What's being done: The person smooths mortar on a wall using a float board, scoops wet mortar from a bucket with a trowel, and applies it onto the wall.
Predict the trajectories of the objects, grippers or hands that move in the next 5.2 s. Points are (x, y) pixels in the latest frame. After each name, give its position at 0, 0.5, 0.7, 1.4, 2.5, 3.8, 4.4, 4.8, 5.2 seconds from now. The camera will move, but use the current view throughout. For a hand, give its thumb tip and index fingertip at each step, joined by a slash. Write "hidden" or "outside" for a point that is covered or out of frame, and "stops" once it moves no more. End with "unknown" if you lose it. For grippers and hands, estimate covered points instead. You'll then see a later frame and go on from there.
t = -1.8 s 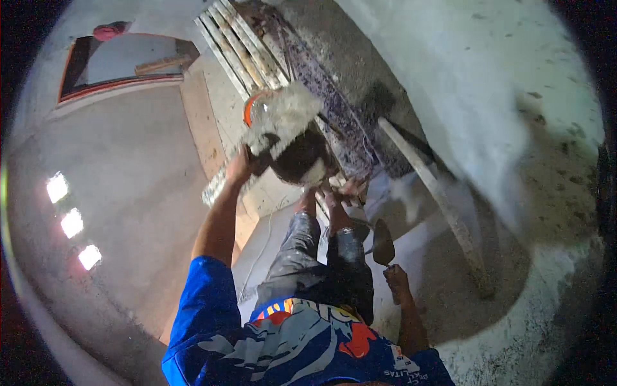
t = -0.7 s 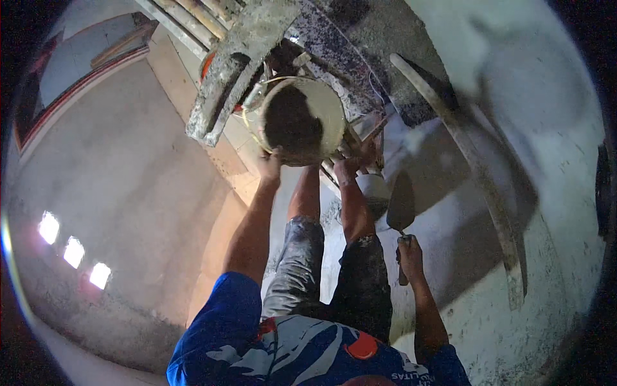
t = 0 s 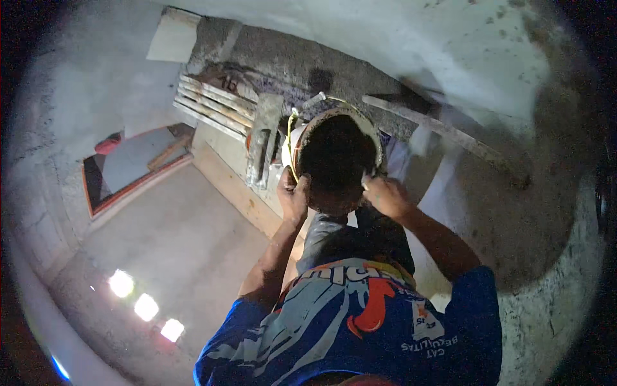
white mortar bucket with yellow handle: (335, 157) (406, 221) (411, 219) (456, 249) (343, 214) (486, 240) (315, 219) (290, 235) (429, 289)
wooden-handled trowel: (366, 181) (380, 210) (383, 201) (409, 178) hidden (406, 225) hidden (389, 174) (376, 197)
left hand: (307, 175)/(305, 175) (335, 182)/(332, 182) (319, 190)/(316, 179) (387, 192)/(388, 181) (271, 184)/(260, 172) (395, 168)/(392, 168) (238, 188)/(237, 184) (214, 200)/(212, 193) (354, 211)/(332, 212)
right hand: (365, 191)/(369, 180) (372, 229)/(378, 224) (378, 223)/(381, 213) (402, 187)/(410, 191) unknown

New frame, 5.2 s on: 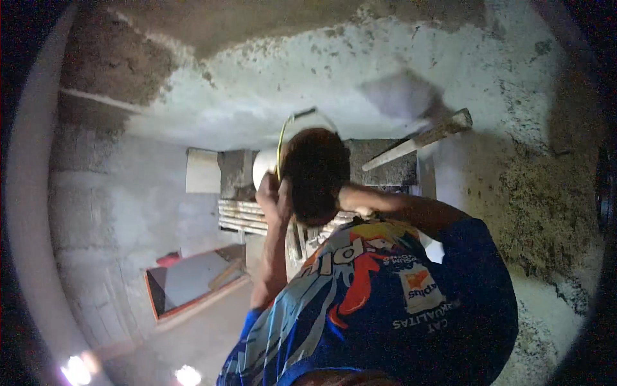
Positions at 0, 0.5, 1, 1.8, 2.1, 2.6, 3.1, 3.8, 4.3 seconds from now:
white mortar bucket with yellow handle: (308, 174) (315, 142) (289, 210) (299, 194) (317, 169) (324, 159) (326, 175) (315, 177) (313, 175)
wooden-handled trowel: (338, 196) (324, 176) outside (319, 191) (331, 174) (338, 163) (349, 200) (347, 188) (345, 192)
left hand: (287, 179)/(281, 185) (270, 159)/(271, 160) (262, 223)/(260, 223) (266, 208)/(262, 205) (285, 177)/(281, 174) (290, 162)/(284, 166) (290, 180)/(288, 182) (285, 183)/(283, 185) (287, 179)/(281, 189)
right hand: (336, 207)/(337, 201) (329, 189)/(336, 196) (442, 18)/outside (324, 210)/(324, 204) (342, 182)/(343, 179) (343, 177)/(347, 172) (365, 212)/(365, 208) (356, 198)/(360, 197) (358, 201)/(360, 200)

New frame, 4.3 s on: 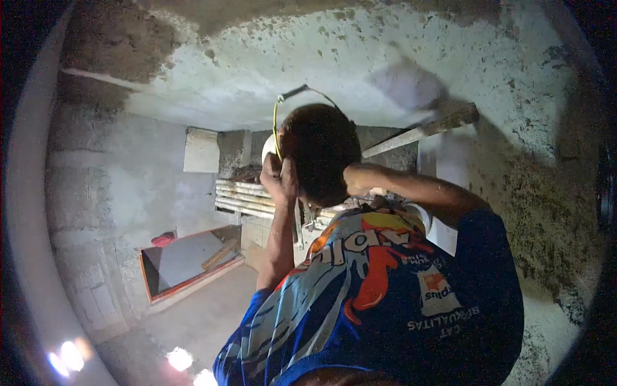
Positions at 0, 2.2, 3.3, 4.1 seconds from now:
white mortar bucket with yellow handle: (314, 154) (316, 144) (285, 176) (304, 158)
wooden-handled trowel: (345, 176) (347, 160) hidden hidden
left hand: (286, 158)/(280, 168) (290, 144)/(285, 151) (255, 189)/(250, 186) (286, 168)/(282, 168)
right hand: (359, 186)/(360, 185) (343, 169)/(348, 174) unknown

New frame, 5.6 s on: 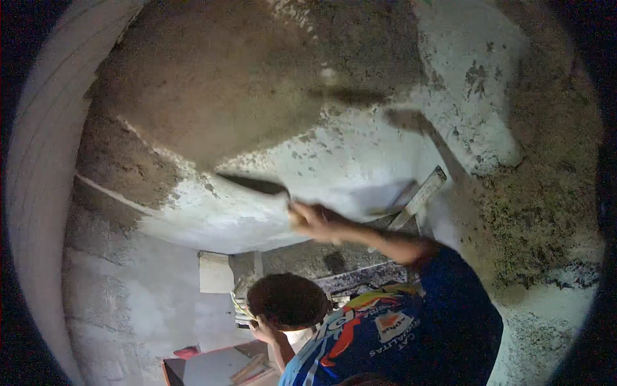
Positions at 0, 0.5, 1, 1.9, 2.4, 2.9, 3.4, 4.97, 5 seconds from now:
white mortar bucket with yellow handle: (287, 303) (295, 259) (299, 250) (285, 320) (297, 269) (302, 254) (283, 266) (283, 247) (283, 246)
wooden-handled trowel: (274, 191) (336, 276) (314, 281) outside (297, 154) (326, 280) (329, 126) (298, 279) (296, 276)
left hand: (260, 315)/(257, 312) (287, 270)/(282, 272) (264, 269)/(261, 264) (262, 337)/(260, 337) (290, 280)/(285, 279) (284, 268)/(279, 266) (253, 291)/(253, 287) (253, 278)/(249, 275) (250, 277)/(246, 274)
right hand: (295, 229)/(293, 214) (340, 281)/(337, 277) (322, 286)/(321, 290) (264, 38)/(268, 37) (330, 274)/(330, 270) (327, 290)/(333, 296) (321, 170)/(316, 152) (306, 280)/(308, 291) (307, 274)/(302, 287)

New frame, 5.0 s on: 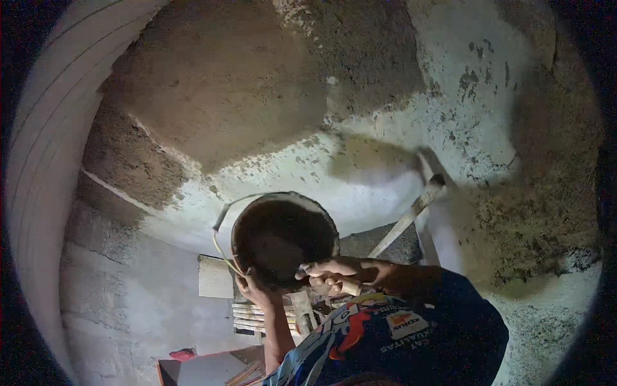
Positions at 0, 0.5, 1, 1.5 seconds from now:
white mortar bucket with yellow handle: (284, 242) (285, 300) (274, 314) outside
wooden-handled trowel: (298, 269) (427, 4) (366, 241) (379, 227)
left hand: (252, 272)/(248, 270) (263, 310)/(256, 310) (273, 338)/(276, 340) outside
right hand: (308, 266)/(303, 281) (394, 5)/outside (372, 247)/(371, 241) (385, 232)/(385, 229)

